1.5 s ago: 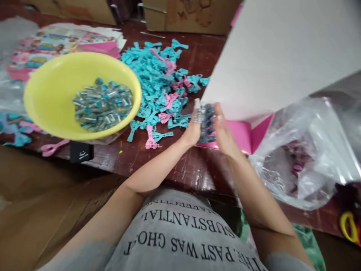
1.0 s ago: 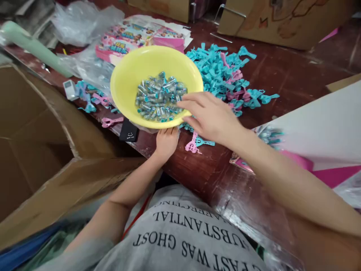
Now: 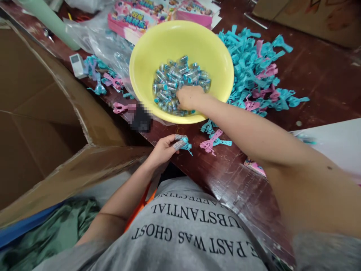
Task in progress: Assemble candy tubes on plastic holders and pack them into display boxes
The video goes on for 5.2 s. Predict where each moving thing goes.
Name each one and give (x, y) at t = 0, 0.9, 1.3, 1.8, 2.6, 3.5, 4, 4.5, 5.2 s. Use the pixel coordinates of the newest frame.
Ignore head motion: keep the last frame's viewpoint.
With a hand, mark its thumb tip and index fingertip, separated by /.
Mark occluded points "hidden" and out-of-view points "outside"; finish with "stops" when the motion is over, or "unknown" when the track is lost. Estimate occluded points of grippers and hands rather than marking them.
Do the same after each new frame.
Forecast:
blue plastic holder: (184, 143) (185, 145) (174, 142) (184, 142) (254, 167) (342, 155) (326, 152) (317, 151) hidden
clear candy tube: hidden (195, 142) (182, 138) (186, 132) (266, 164) outside (335, 150) (321, 147) hidden
clear candy tube: hidden hidden hidden hidden (277, 176) outside (340, 156) (327, 153) hidden
left hand: (188, 141)/(188, 140) (181, 145)/(188, 143) (170, 142)/(175, 140) (193, 144)/(187, 143) (251, 172)/(248, 171) (325, 150)/(335, 149) (326, 150)/(330, 148) (218, 131)/(225, 127) (182, 137)/(188, 132)
right hand: (178, 109)/(177, 101) (189, 142)/(191, 144) (180, 119)/(193, 127) unknown

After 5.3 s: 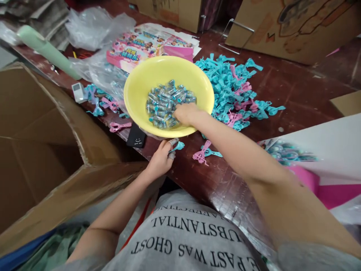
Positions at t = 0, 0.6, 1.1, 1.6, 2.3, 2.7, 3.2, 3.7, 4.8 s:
blue plastic holder: (178, 147) (183, 156) (181, 155) (179, 153) (168, 154) (195, 157) (220, 166) (314, 168) (294, 157)
clear candy tube: hidden (193, 154) (192, 151) (189, 151) (171, 144) (200, 147) (230, 160) (333, 172) hidden
clear candy tube: hidden hidden hidden hidden hidden (211, 160) (235, 174) (344, 182) hidden
left hand: (172, 152)/(176, 148) (184, 159)/(187, 160) (183, 157)/(183, 163) (173, 156)/(181, 151) (178, 158)/(174, 155) (201, 166)/(197, 162) (228, 176)/(227, 166) (323, 169)/(313, 159) (240, 142)/(239, 140)
right hand: (179, 117)/(176, 116) (191, 156)/(186, 152) (189, 156)/(187, 151) (183, 156)/(186, 151) (177, 121)/(172, 118) (210, 167)/(206, 159) (249, 193)/(245, 165) (334, 180)/(322, 173) (300, 162)/(293, 159)

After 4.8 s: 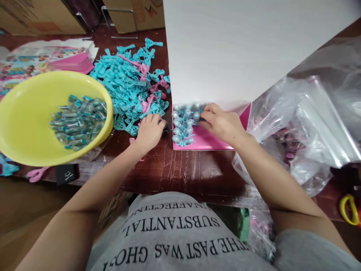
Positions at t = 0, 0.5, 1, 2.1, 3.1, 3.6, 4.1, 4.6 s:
blue plastic holder: hidden hidden hidden (108, 173) (106, 174) (101, 173) (113, 169) (141, 161)
clear candy tube: hidden hidden hidden (100, 168) (99, 171) (100, 162) (111, 158) (148, 149)
clear candy tube: hidden hidden hidden hidden hidden hidden (111, 166) (158, 159)
left hand: (160, 127)/(164, 125) (160, 128)/(164, 124) (97, 163)/(105, 160) (109, 178)/(106, 163) (97, 179)/(107, 168) (104, 176)/(108, 168) (114, 175)/(120, 170) (147, 167)/(148, 161)

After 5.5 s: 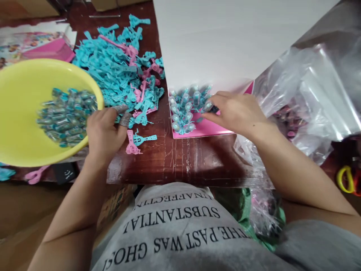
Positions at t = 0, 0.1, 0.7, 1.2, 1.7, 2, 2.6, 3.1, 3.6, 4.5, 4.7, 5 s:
blue plastic holder: (144, 139) (144, 139) (151, 135) (128, 146) (82, 168) (80, 169) (86, 174) (96, 176) (101, 170) (106, 165) (121, 159) (135, 158)
clear candy tube: (208, 106) (204, 104) (201, 111) hidden hidden hidden hidden hidden hidden hidden hidden hidden
clear candy tube: hidden hidden hidden hidden hidden (81, 159) (83, 169) (89, 169) (95, 168) (101, 154) (117, 146) (140, 148)
clear candy tube: hidden hidden hidden hidden hidden hidden hidden hidden hidden (94, 153) (118, 157) (147, 155)
left hand: (132, 115)/(130, 115) (129, 121)/(127, 123) (145, 137)/(152, 133) (123, 152)/(125, 149) (72, 179)/(90, 165) (67, 180)/(85, 165) (86, 178)/(92, 176) (88, 181)/(97, 182) (95, 175)/(100, 168) (107, 170)/(114, 163) (121, 165)/(129, 156) (141, 164)/(143, 157)
right hand: (200, 113)/(207, 107) (198, 110)/(206, 104) (197, 114)/(201, 110) (150, 120)/(152, 103) (87, 132)/(90, 127) (78, 154)/(73, 152) (87, 167)/(83, 166) (96, 173)/(90, 172) (82, 178)/(100, 170) (88, 154)/(84, 145) (118, 166)/(114, 156) (138, 160)/(151, 160)

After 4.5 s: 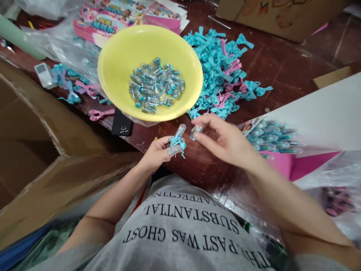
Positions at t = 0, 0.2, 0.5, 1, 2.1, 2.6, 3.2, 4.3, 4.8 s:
pink plastic holder: (168, 146) (168, 146) (168, 146) (168, 146) (184, 136) (196, 139) (170, 145) (187, 133) (194, 132)
blue plastic holder: (178, 143) (194, 145) (214, 153) (274, 181) (276, 152) (278, 152) hidden hidden hidden
clear candy tube: (180, 132) (200, 133) (225, 148) (292, 177) hidden hidden hidden hidden hidden
clear candy tube: (197, 132) (211, 146) (233, 158) (295, 197) hidden hidden hidden hidden hidden
clear candy tube: hidden hidden hidden hidden hidden hidden hidden (187, 92) (175, 81)
left hand: (185, 149)/(182, 144) (200, 152)/(198, 147) (223, 163)/(219, 156) (287, 196)/(277, 182) (172, 140)/(172, 137) (188, 142)/(187, 138) (171, 146)/(175, 148) (185, 137)/(189, 131) unknown
right hand: (195, 130)/(190, 120) (208, 154)/(206, 143) (229, 159)/(228, 164) (318, 212)/(317, 184) (281, 156)/(279, 156) (284, 154)/(279, 153) (174, 88)/(172, 94) (183, 96)/(181, 90) (178, 85)/(170, 78)

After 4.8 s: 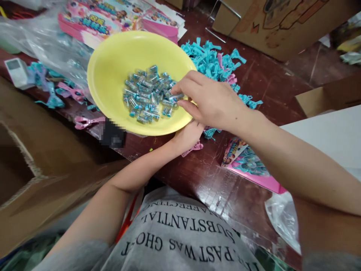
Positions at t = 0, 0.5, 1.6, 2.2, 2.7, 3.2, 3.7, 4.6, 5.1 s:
pink plastic holder: (193, 148) (193, 148) (193, 148) (193, 148) (193, 148) (193, 148) (193, 148) (193, 148) (201, 149)
blue plastic holder: hidden hidden (179, 156) (165, 156) (142, 155) (151, 159) (186, 168) (302, 203) (266, 180)
clear candy tube: (177, 97) (210, 111) (200, 155) (184, 154) (147, 144) (155, 147) (199, 165) (323, 215) (277, 182)
clear candy tube: hidden hidden hidden hidden hidden (171, 153) (201, 171) (328, 222) hidden
right hand: (181, 102)/(171, 93) (212, 114)/(204, 106) (198, 160)/(194, 152) (180, 156)/(178, 152) (142, 118)/(140, 106) (171, 152)/(165, 145) (202, 171)/(199, 174) (293, 207)/(294, 196) (272, 186)/(268, 180)

